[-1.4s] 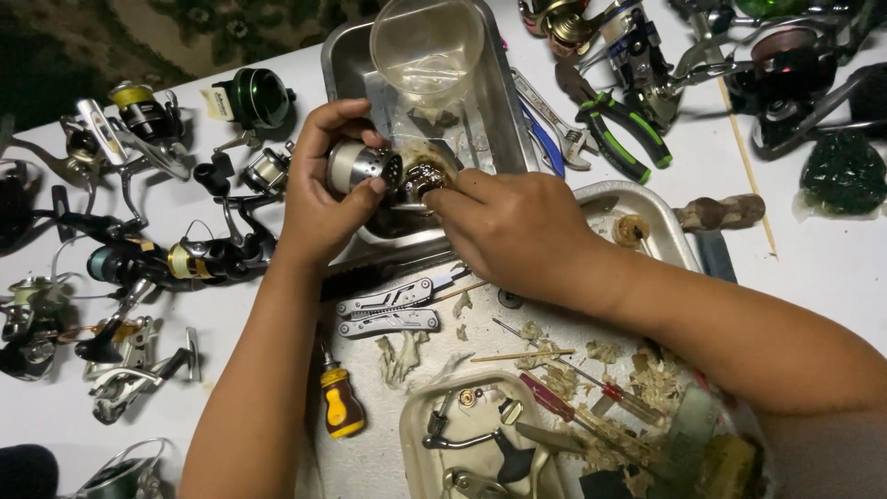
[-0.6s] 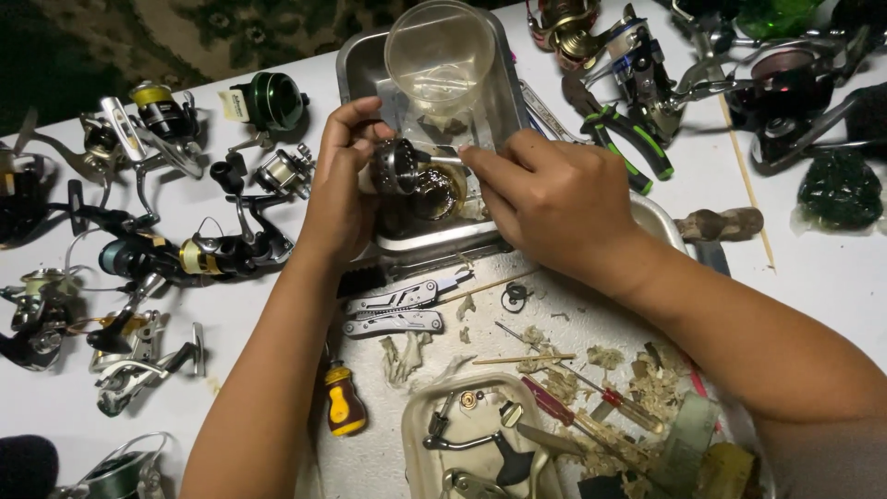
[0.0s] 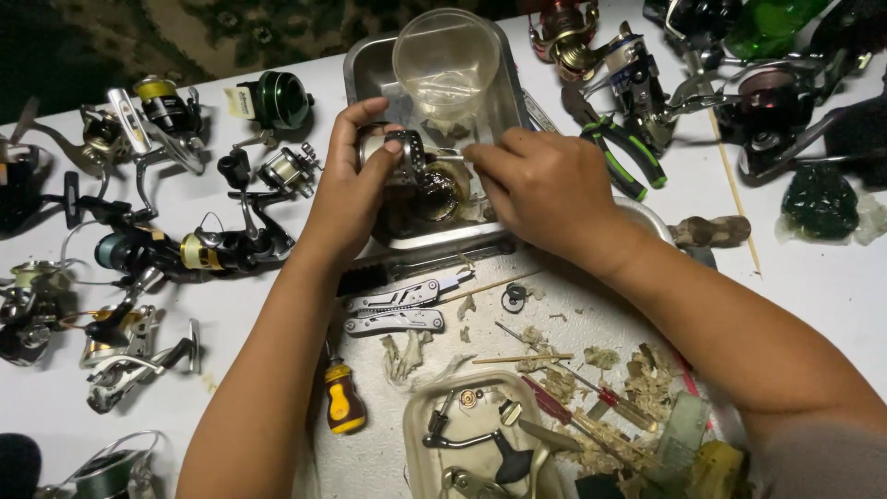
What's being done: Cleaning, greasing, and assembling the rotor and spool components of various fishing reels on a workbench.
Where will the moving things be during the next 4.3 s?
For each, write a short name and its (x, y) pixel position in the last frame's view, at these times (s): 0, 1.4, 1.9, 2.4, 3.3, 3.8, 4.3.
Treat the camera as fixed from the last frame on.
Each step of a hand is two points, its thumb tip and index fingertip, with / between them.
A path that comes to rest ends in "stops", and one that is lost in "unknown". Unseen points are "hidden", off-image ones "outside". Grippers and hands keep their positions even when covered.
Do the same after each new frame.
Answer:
silver perforated reel spool with white line: (392, 157) hidden hidden (361, 147) (384, 155) (381, 154) (400, 166)
small red-handled paintbrush: (452, 154) (498, 210) stops
crumpled stained tissue: (405, 355) (405, 355) (405, 355) (399, 364) (498, 235) (507, 245) (541, 212)
right hand: (484, 172)/(472, 165) (645, 313)/(615, 269) (501, 330)/(483, 323) (418, 356)/(424, 348) (499, 208)/(483, 189) (514, 213)/(521, 203) (526, 170)/(506, 156)

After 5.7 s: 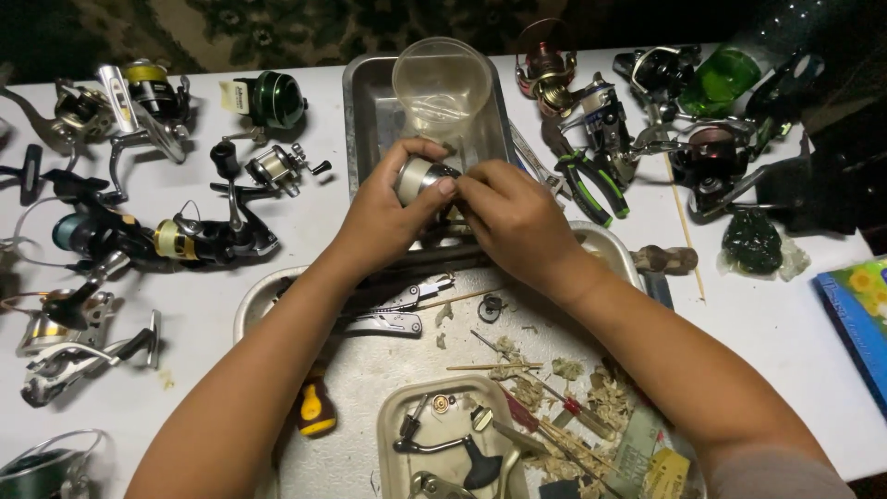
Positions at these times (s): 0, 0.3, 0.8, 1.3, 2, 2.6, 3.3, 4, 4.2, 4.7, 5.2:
silver perforated reel spool with white line: (425, 183) (428, 184) (420, 178) (421, 180) (423, 175) (435, 179) (449, 171) (424, 183) (427, 185) (428, 192) (413, 172)
crumpled stained tissue: hidden hidden hidden hidden hidden (459, 213) (488, 200) hidden hidden hidden (481, 173)
left hand: (454, 184)/(443, 158) (458, 188)/(443, 168) (448, 172)/(437, 162) (456, 177)/(440, 165) (457, 181)/(439, 157) (460, 198)/(443, 155) (469, 224)/(453, 122) (458, 191)/(443, 164) (464, 207)/(445, 159) (466, 231)/(450, 167) (376, 132)/(418, 137)
right hand: (466, 193)/(452, 186) (457, 211)/(456, 218) (452, 221)/(436, 216) (454, 220)/(439, 222) (453, 216)/(446, 221) (459, 201)/(446, 196) (465, 196)/(462, 187) (455, 222)/(445, 226) (451, 223)/(437, 216) (447, 227)/(436, 236) (496, 182)/(487, 161)

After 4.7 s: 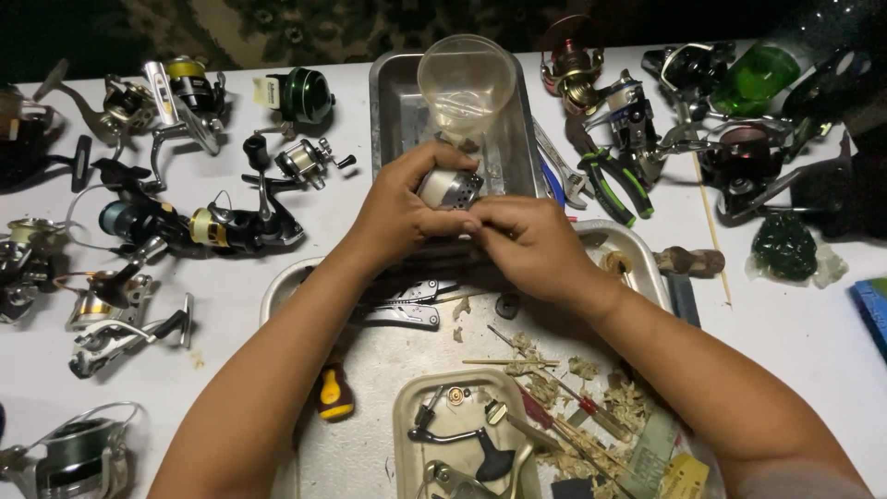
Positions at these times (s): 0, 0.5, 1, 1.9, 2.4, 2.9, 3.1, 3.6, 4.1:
silver perforated reel spool with white line: (449, 189) (435, 169) (413, 170) (412, 198) (437, 187) (440, 201) (440, 196) (444, 195) (412, 161)
crumpled stained tissue: hidden (501, 170) (491, 191) (507, 208) (516, 194) (500, 207) (493, 213) (476, 226) hidden
left hand: (486, 228)/(471, 164) (399, 129)/(441, 134) (345, 133)/(457, 159) (353, 137)/(456, 160) (456, 171)/(465, 165) (455, 167)/(450, 189) (450, 157)/(445, 187) (454, 167)/(451, 185) (394, 131)/(405, 140)
right hand: (466, 223)/(456, 231) (516, 180)/(508, 159) (506, 194)/(496, 169) (507, 210)/(498, 186) (508, 196)/(500, 180) (467, 216)/(466, 218) (471, 213)/(468, 220) (479, 232)/(468, 227) (549, 394)/(529, 365)

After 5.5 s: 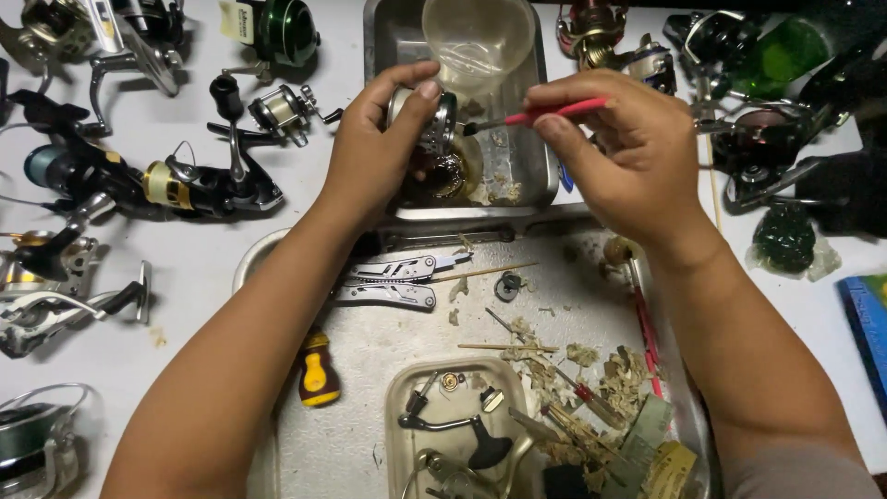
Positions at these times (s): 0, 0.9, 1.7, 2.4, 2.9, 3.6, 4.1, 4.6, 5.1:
silver perforated reel spool with white line: (423, 119) (437, 130) (442, 138) (446, 134) (445, 129) (443, 120) (435, 117) (446, 138) (452, 140)
small red-handled paintbrush: (535, 115) (508, 146) (530, 136) (520, 154) (529, 143) (553, 132) (569, 119) (530, 163) (524, 170)
left hand: (431, 89)/(438, 69) (450, 104)/(453, 78) (452, 124)/(458, 75) (453, 143)/(463, 65) (450, 145)/(463, 63) (453, 128)/(433, 67) (461, 136)/(440, 90) (463, 180)/(467, 85) (465, 185)/(477, 88)
right hand: (538, 120)/(532, 99) (491, 156)/(485, 146) (507, 140)/(507, 134) (512, 160)/(501, 153) (527, 145)/(516, 140) (561, 134)/(548, 127) (569, 131)/(569, 130) (519, 168)/(515, 152) (502, 173)/(505, 163)

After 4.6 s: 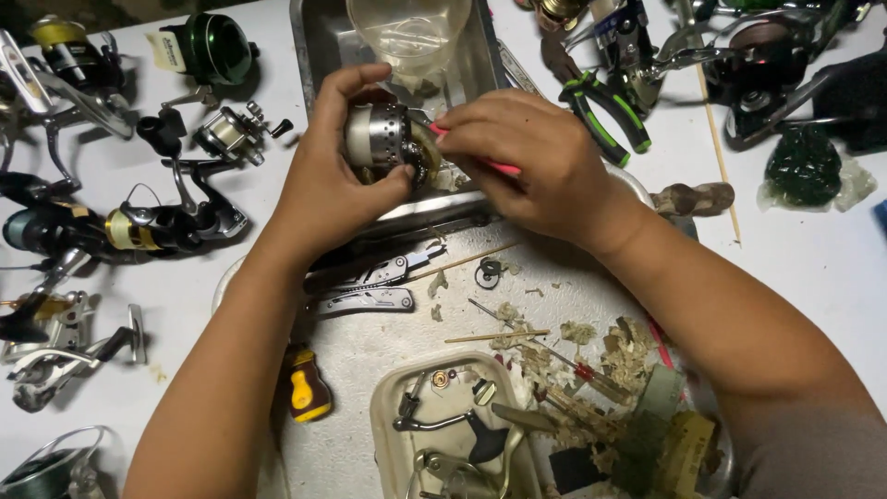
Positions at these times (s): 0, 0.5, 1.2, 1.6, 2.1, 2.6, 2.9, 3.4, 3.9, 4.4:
small red-handled paintbrush: (468, 148) (465, 156) (460, 161) (466, 167) (475, 162) (490, 140) (491, 132) (465, 159) (470, 152) (480, 145)
left hand: (406, 177)/(385, 76) (408, 183)/(395, 78) (401, 180)/(383, 72) (399, 185)/(394, 78) (398, 182)/(389, 75) (409, 168)/(387, 100) (406, 169)/(373, 88) (390, 173)/(390, 103) (388, 174)/(403, 116) (382, 177)/(398, 105)
right hand: (456, 157)/(442, 142) (435, 166)/(439, 154) (433, 161)/(427, 151) (432, 175)/(432, 169) (436, 166)/(436, 159) (461, 144)/(451, 135) (472, 138)/(461, 131) (434, 166)/(434, 154) (436, 158)/(434, 148) (464, 155)/(449, 142)

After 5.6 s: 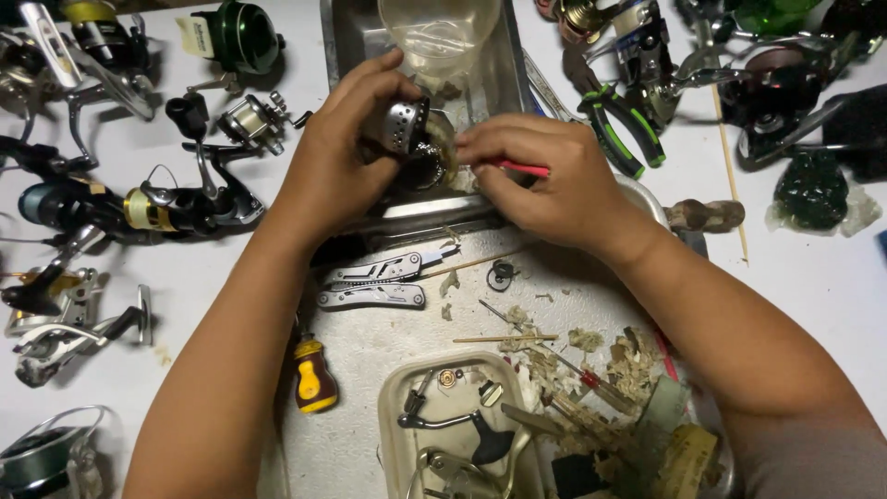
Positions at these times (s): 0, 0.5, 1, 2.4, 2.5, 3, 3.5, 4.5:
small red-handled paintbrush: (504, 164) (487, 154) (481, 176) (496, 153) (495, 146) (488, 160) (499, 137) (487, 158)
left hand: (388, 157)/(417, 98) (411, 168)/(419, 72) (403, 157)/(425, 100) (395, 162)/(429, 104) (392, 160)/(426, 104) (389, 159)/(421, 101) (426, 155)/(405, 80) (402, 153)/(426, 106)
right hand: (482, 162)/(458, 157) (478, 159)/(460, 153) (467, 180)/(453, 174) (464, 158)/(456, 153) (470, 150)/(466, 139) (460, 168)/(454, 160) (484, 141)/(472, 138) (470, 161)/(456, 146)

